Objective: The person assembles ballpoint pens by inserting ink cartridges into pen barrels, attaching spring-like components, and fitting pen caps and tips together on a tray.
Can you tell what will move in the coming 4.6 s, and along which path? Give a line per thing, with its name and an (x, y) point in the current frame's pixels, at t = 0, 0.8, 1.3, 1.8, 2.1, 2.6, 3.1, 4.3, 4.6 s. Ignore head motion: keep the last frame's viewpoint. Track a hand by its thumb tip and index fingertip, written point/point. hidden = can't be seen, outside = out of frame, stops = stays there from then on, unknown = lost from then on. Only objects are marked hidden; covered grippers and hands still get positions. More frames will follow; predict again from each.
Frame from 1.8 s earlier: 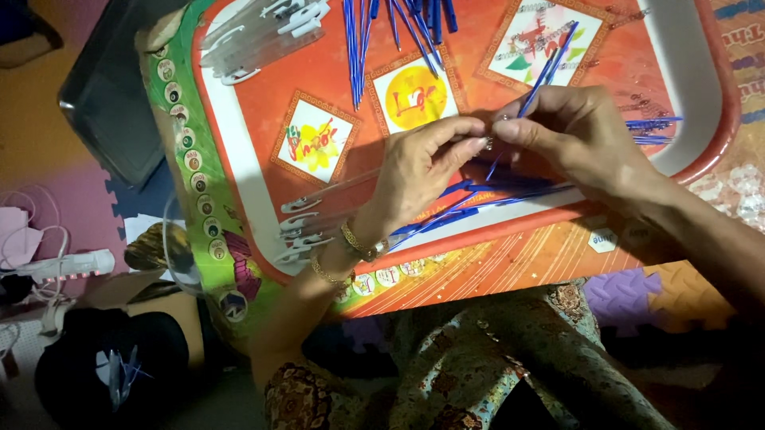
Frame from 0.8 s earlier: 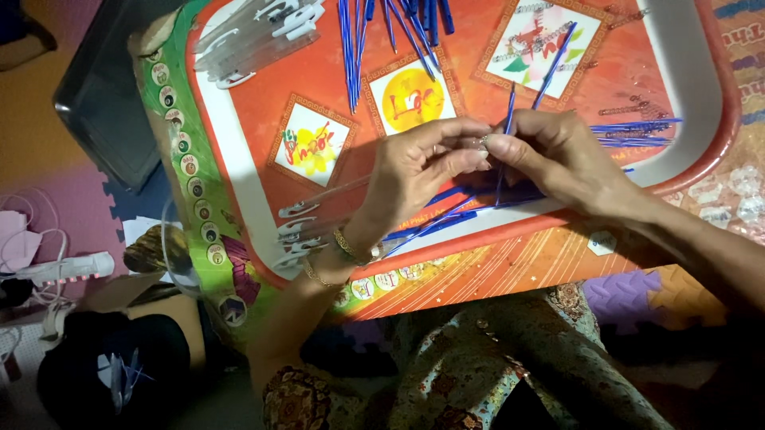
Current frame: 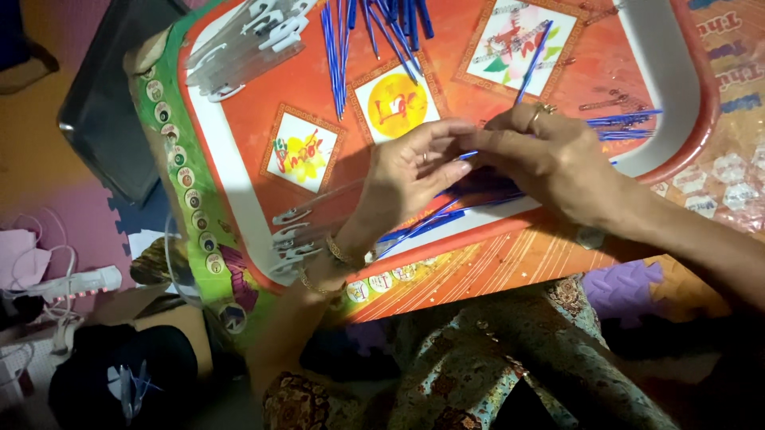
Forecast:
blue ink refill: (472, 154) (510, 117) (517, 120) (516, 134) (519, 134) (504, 131) (501, 62) (569, 68) (559, 79)
small metal spring: (472, 142) (487, 137) (485, 144) (475, 152) (477, 160) (478, 146) (479, 134) (471, 135) (471, 136)
left hand: (470, 167)/(472, 129) (474, 158)/(478, 133) (473, 157)/(479, 137) (469, 155)/(474, 136) (472, 165)/(481, 144) (470, 146)/(479, 136) (467, 145)/(466, 131) (461, 148)/(478, 129) (462, 148)/(478, 128)
right hand: (482, 160)/(464, 141) (487, 154)/(486, 140) (496, 154)/(488, 132) (495, 159)/(502, 152) (493, 160)/(512, 153) (495, 144)/(497, 129) (499, 73)/(496, 55) (626, 14)/(555, 57) (604, 33)/(547, 68)

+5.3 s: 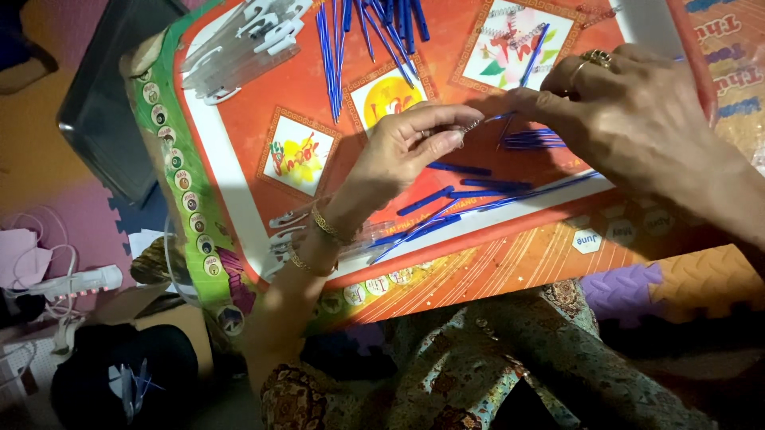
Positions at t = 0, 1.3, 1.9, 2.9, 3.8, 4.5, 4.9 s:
blue ink refill: (568, 94) (543, 96) (550, 105) (550, 163) hidden hidden hidden
small metal spring: (470, 127) (456, 131) (463, 140) (444, 149) hidden hidden hidden
clear and white pen barrel: hidden hidden (327, 181) (374, 126) (413, 139) (408, 143) (419, 154)
blue pen plunger: hidden hidden hidden hidden (478, 107) (503, 93) (499, 102)
left hand: (459, 137)/(479, 117) (441, 144)/(447, 111) (316, 189)/(317, 185) (350, 122)/(359, 104) (429, 155)/(417, 129) (426, 160)/(423, 115) (440, 162)/(446, 123)
right hand: (538, 94)/(500, 93) (480, 197)/(510, 165) (498, 128)/(486, 124) (478, 168)/(469, 148) (422, 164)/(405, 114) (491, 115)/(494, 98) (494, 115)/(507, 87)

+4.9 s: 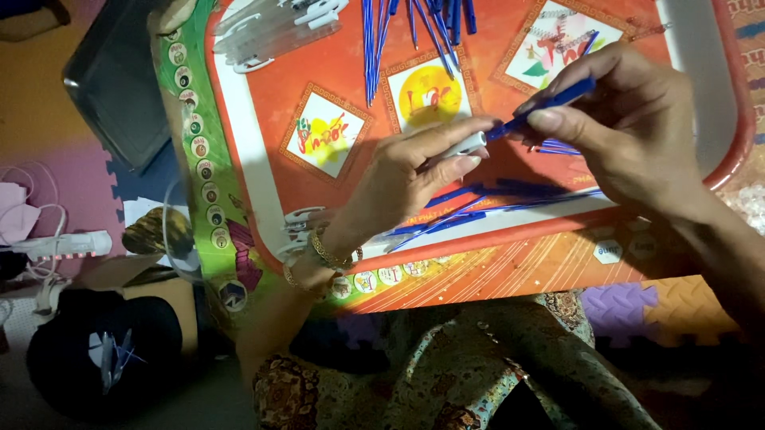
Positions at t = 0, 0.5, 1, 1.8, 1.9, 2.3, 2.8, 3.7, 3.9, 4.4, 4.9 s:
blue ink refill: hidden hidden hidden hidden hidden hidden hidden hidden hidden (509, 204) (732, 169)
clear and white pen barrel: (452, 152) (457, 156) (459, 158) (172, 156) (80, 196) (296, 212) (374, 200) hidden hidden hidden hidden
blue pen plunger: (541, 109) (530, 125) (520, 133) (162, 124) (28, 152) (312, 182) (391, 173) hidden hidden hidden hidden
left hand: (472, 161)/(484, 123) (482, 167)/(494, 129) (484, 172)/(483, 141) (187, 167)/(202, 158) (73, 189)/(85, 167) (286, 223)/(302, 191) (372, 218)/(381, 185) (146, 232)/(119, 230) (141, 194)/(107, 185) (490, 125)/(501, 106) (496, 138)/(513, 136)
right hand: (535, 121)/(552, 95) (529, 129)/(527, 108) (513, 147)/(520, 121) (564, 104)/(565, 42) (551, 141)/(554, 65) (396, 201)/(368, 145) (407, 198)/(381, 169) (569, 218)/(517, 166) (498, 235)/(470, 217) (537, 260)/(514, 203) (705, 172)/(698, 153)

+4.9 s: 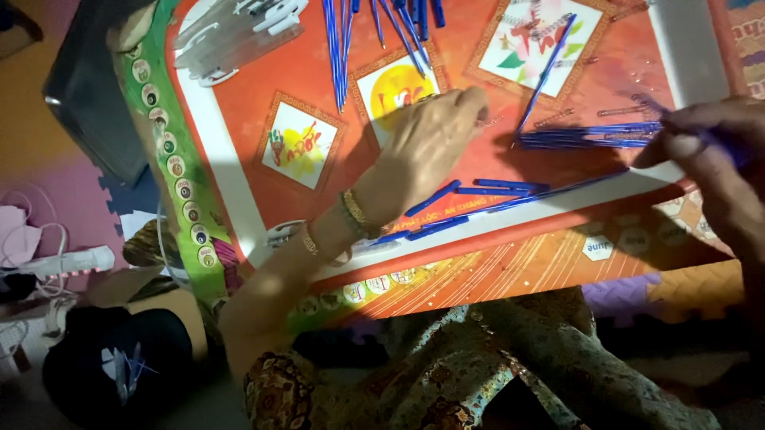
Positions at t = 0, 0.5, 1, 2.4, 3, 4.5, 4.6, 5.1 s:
blue ink refill: (699, 134) (697, 121) (548, 139) (571, 137) (558, 204) (583, 152) (582, 153) (585, 145)
small metal spring: (484, 123) (474, 118) (514, 152) (503, 154) (514, 140) (494, 134) (496, 137) (490, 149)
left hand: (457, 119)/(474, 115) (468, 130)/(473, 115) (506, 172)/(508, 152) (504, 173)/(517, 140) (494, 154)/(507, 128) (496, 150)/(494, 129) (500, 153)/(495, 135) (495, 160)/(484, 148)
right hand: (671, 140)/(664, 120) (675, 114)/(633, 158) (531, 168)/(522, 146) (527, 153)/(534, 182) (507, 180)/(521, 148) (496, 170)/(494, 136) (493, 170)/(500, 141) (509, 167)/(502, 135)

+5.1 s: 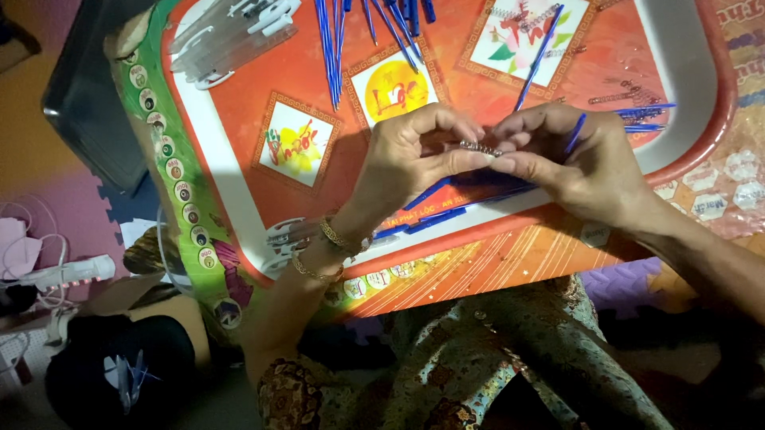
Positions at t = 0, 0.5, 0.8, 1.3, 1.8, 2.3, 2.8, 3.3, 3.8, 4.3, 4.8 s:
blue ink refill: (573, 141) (565, 138) (567, 140) (585, 160) (550, 132) (543, 135) (517, 152) (543, 135) (547, 119) (531, 164) (536, 169)
left hand: (485, 159)/(474, 147) (486, 161)/(485, 138) (486, 163)/(474, 149) (484, 159)/(478, 136) (484, 156)/(480, 124) (489, 170)/(484, 151) (479, 144)/(480, 136) (476, 139)/(483, 127) (476, 136)/(488, 129) (479, 136)/(479, 129) (482, 137)/(482, 136)
right hand: (499, 165)/(492, 134) (503, 159)/(502, 149) (502, 164)/(520, 143) (507, 156)/(528, 135) (490, 148)/(489, 128) (496, 158)/(490, 150) (501, 142)/(503, 132) (501, 142)/(495, 136) (497, 141)/(490, 140) (502, 139)/(507, 128) (500, 140)/(506, 134)

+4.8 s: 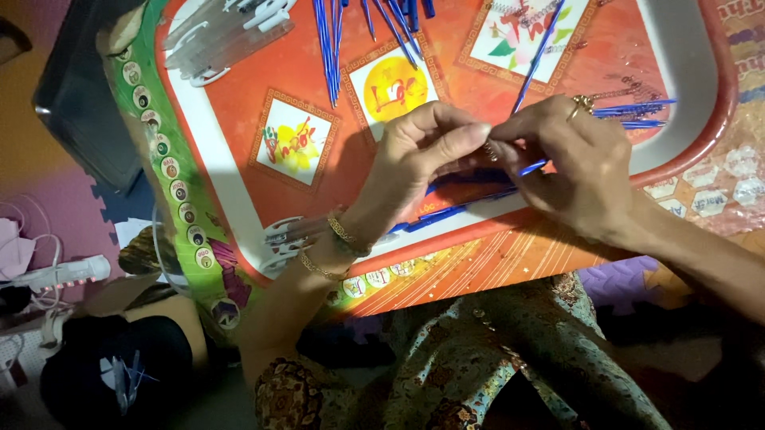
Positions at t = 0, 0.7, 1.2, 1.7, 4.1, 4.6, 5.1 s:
blue ink refill: (534, 167) (515, 118) (524, 47) hidden hidden (485, 36) outside
left hand: (481, 135)/(481, 135) (472, 109)/(478, 97) (466, 78)/(467, 61) (438, 76)/(437, 59) unknown
right hand: (499, 138)/(504, 133) (511, 134)/(498, 102) (493, 56)/(488, 57) unknown

